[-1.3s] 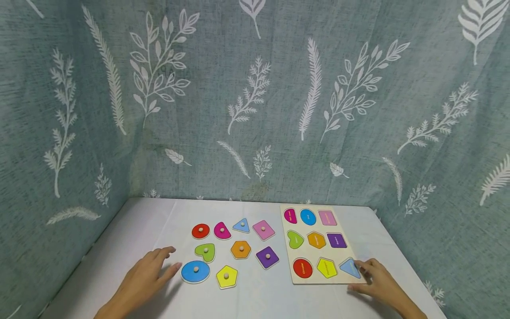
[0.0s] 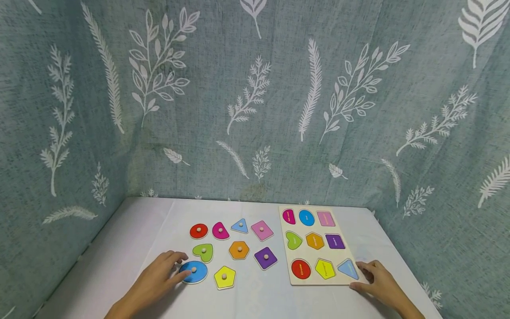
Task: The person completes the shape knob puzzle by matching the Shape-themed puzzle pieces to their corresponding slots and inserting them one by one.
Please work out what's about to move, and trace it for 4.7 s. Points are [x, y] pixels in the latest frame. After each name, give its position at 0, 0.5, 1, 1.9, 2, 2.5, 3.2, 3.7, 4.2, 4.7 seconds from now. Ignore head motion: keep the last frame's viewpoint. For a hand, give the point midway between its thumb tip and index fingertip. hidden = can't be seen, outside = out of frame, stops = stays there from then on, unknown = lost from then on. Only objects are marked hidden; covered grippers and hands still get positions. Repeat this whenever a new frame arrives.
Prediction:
magenta semicircle puzzle piece: [220, 231] [220, 231] [220, 231] [220, 231] [220, 231] [220, 231] [221, 231] [221, 231] [222, 229] [229, 224]
left hand: [185, 267] [192, 262] [196, 260] [203, 234] [206, 232] [215, 233] [215, 233] [214, 231] [215, 230] [221, 225]

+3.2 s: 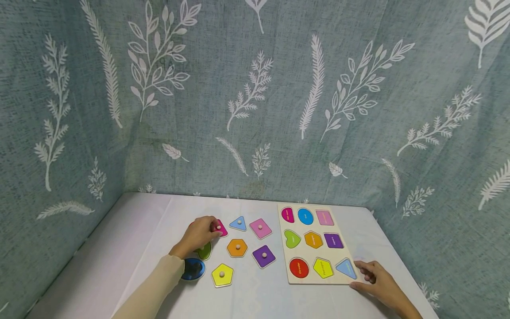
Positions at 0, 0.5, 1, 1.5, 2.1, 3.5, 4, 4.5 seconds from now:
magenta semicircle puzzle piece: [219, 229] [220, 228] [221, 227] [227, 221] [241, 218] [274, 222] [284, 220] [286, 218]
left hand: [214, 231] [212, 228] [214, 227] [220, 223] [234, 219] [267, 222] [276, 220] [279, 219]

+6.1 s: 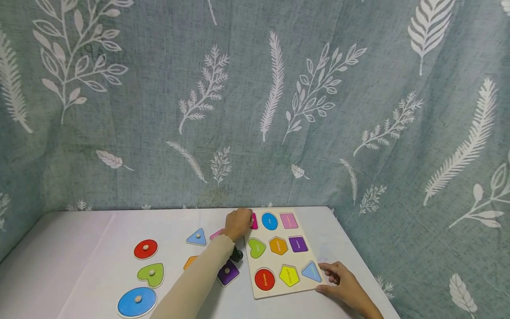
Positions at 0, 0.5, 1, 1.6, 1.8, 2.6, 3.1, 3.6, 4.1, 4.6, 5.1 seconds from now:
blue oval puzzle piece: [137, 302] [137, 302] [137, 302] [137, 302] [137, 302] [137, 302] [137, 302] [137, 305] [137, 305] [137, 304] [147, 292]
left hand: [245, 220] [246, 221] [239, 218] [215, 226] [203, 232] [153, 274] [134, 297] [134, 302] [133, 301] [134, 300] [142, 289]

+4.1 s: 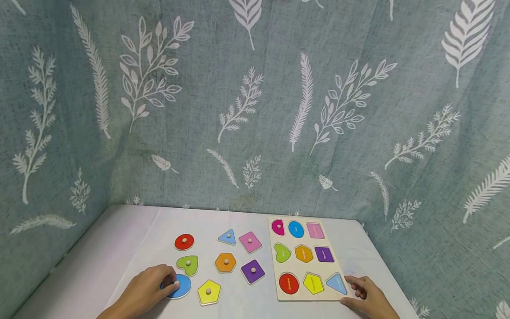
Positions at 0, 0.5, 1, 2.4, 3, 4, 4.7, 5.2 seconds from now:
blue oval puzzle piece: [176, 285] [176, 285] [185, 275] [218, 255] [236, 250] [261, 242] [278, 238] [288, 234]
left hand: [173, 283] [174, 283] [181, 273] [212, 253] [229, 247] [256, 241] [272, 237] [281, 232]

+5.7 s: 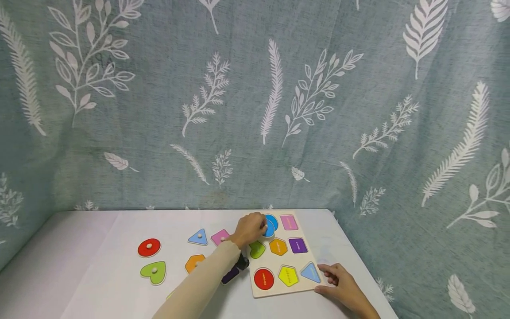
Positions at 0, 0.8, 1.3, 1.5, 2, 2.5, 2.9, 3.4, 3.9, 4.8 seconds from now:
left hand: [259, 227] [263, 221] [265, 220] [264, 220] [263, 221] [256, 220] [243, 226] [216, 239] [192, 260] [158, 267]

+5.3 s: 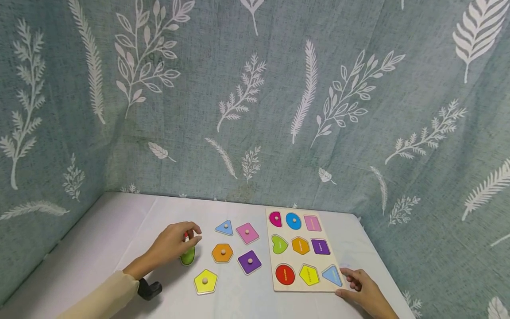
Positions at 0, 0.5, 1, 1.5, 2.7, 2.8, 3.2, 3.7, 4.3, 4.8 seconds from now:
pink rectangle puzzle piece: [247, 233] [247, 233] [247, 233] [247, 233] [248, 234] [248, 234] [253, 228] [265, 225] [282, 222] [294, 227]
left hand: [195, 236] [221, 232] [236, 231] [241, 231] [241, 232] [241, 232] [244, 227] [257, 224] [274, 221] [286, 226]

